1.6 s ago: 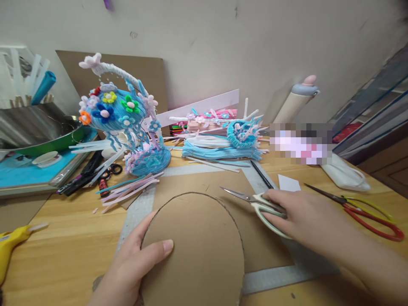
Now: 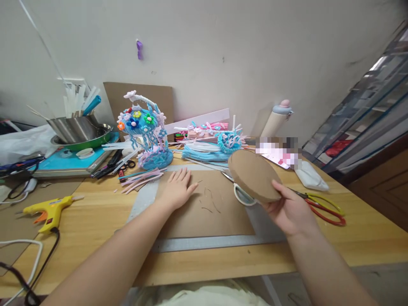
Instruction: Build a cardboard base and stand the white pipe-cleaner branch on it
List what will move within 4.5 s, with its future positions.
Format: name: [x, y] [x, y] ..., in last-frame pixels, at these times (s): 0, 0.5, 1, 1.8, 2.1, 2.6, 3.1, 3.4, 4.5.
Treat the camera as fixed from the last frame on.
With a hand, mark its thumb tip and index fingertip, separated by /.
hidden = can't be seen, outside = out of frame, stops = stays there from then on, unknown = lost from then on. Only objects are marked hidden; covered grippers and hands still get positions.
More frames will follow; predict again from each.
round cardboard disc: [254, 175] [252, 175] [245, 170] [243, 175] [239, 178] [238, 179] [237, 181] [236, 182] [234, 184]
bunch of thin cardboard trimmings: [209, 201] [203, 200] [197, 198] [188, 207] [184, 210] [187, 213] [195, 203] [198, 204] [181, 214]
left hand: [201, 182]/[195, 170] [222, 203]/[219, 183] [242, 228]/[234, 202] [188, 213]/[200, 202] [176, 210]/[175, 187] [184, 229]/[183, 195] [200, 198]/[197, 180] [197, 216]/[206, 205] [176, 216]/[178, 223]
right hand: [269, 183]/[265, 172] [264, 181]/[267, 173] [255, 178]/[261, 170] [254, 180]/[258, 172] [251, 181]/[254, 173] [250, 182]/[252, 174] [250, 182]/[250, 175] [249, 183]/[249, 175] [247, 184]/[247, 178]

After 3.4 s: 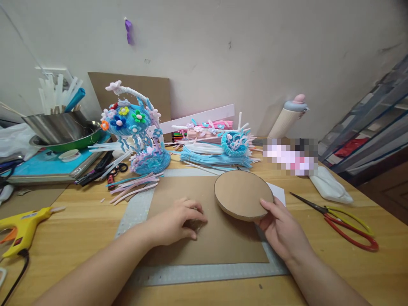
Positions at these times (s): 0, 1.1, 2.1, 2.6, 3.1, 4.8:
round cardboard disc: [244, 195] [242, 196] [241, 199] [258, 203] [212, 177] [186, 192]
bunch of thin cardboard trimmings: [198, 226] [177, 237] hidden hidden hidden hidden
left hand: [196, 238]/[207, 224] [171, 237]/[172, 246] [166, 261]/[164, 276] unknown
right hand: [261, 198]/[260, 186] [258, 199]/[257, 190] [257, 201]/[256, 189] [275, 198]/[277, 184] [223, 187]/[223, 175] [210, 187]/[213, 167]

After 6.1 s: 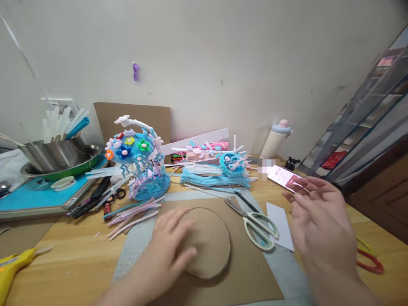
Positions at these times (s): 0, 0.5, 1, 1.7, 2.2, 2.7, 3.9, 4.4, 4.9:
round cardboard disc: [203, 242] [202, 244] [202, 244] [196, 232] [197, 236] [193, 229] [196, 244] stops
white pipe-cleaner branch with flowers: [201, 150] [201, 150] [203, 150] [216, 152] [168, 166] [168, 162] [191, 168] [184, 166] [184, 169]
left hand: [192, 245]/[198, 223] outside/[219, 254] [195, 283]/[216, 253] [205, 269]/[207, 231] [191, 201]/[190, 199] [182, 198]/[180, 192] [189, 209]/[187, 215] stops
right hand: [292, 193]/[311, 181] [237, 141]/[240, 141] [229, 139]/[229, 140] [254, 179]/[248, 184] [207, 227]/[201, 212] [196, 253]/[208, 204] unknown

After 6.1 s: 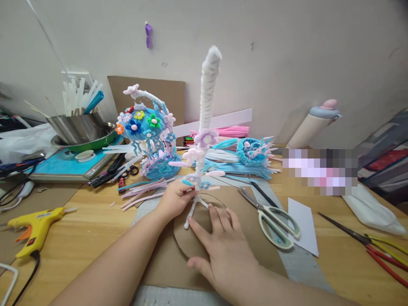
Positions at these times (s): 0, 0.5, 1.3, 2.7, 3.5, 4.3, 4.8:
white pipe-cleaner branch with flowers: [201, 151] [203, 150] [205, 150] [204, 150] [207, 152] [202, 151] [172, 147]
left hand: [198, 192]/[198, 197] [197, 192]/[196, 198] [192, 214]/[202, 205] [196, 220]/[202, 207] [211, 256]/[216, 210] [208, 252]/[215, 212] [207, 248]/[216, 211]
right hand: [189, 262]/[190, 220] [185, 269]/[186, 223] [183, 270]/[187, 224] [186, 274]/[188, 227] [218, 217]/[210, 217] [196, 193]/[192, 198] [193, 192]/[194, 201]

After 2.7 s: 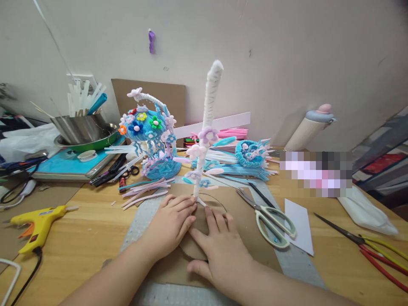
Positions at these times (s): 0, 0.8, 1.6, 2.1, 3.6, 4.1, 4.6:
white pipe-cleaner branch with flowers: [204, 150] [206, 153] [202, 152] [172, 147] [222, 151] [199, 149] [214, 152]
left hand: [195, 218]/[202, 206] [210, 252]/[215, 209] [207, 249]/[214, 211] [206, 245]/[214, 210] stops
right hand: [186, 270]/[188, 226] [217, 215]/[209, 216] [196, 192]/[192, 198] [192, 191]/[193, 201] [194, 195]/[195, 197] stops

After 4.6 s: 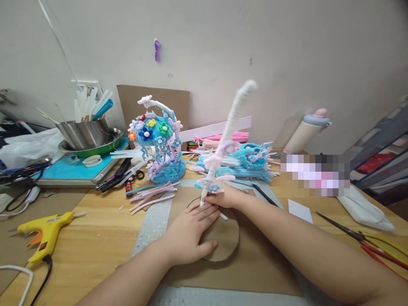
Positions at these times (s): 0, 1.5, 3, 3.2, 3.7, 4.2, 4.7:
white pipe-cleaner branch with flowers: [220, 155] [219, 155] [207, 159] [198, 160] [201, 159] [200, 160] [200, 156]
left hand: [217, 247]/[224, 213] [199, 229]/[210, 202] [196, 235]/[207, 211] [196, 236]/[207, 210] [195, 237]/[207, 210] [196, 235]/[207, 210] [196, 227]/[208, 212]
right hand: [204, 198]/[203, 200] [229, 222]/[217, 212] [230, 227]/[220, 224] [230, 226]/[221, 224] [231, 227]/[220, 223] [231, 226]/[220, 223] [240, 225]/[220, 221]

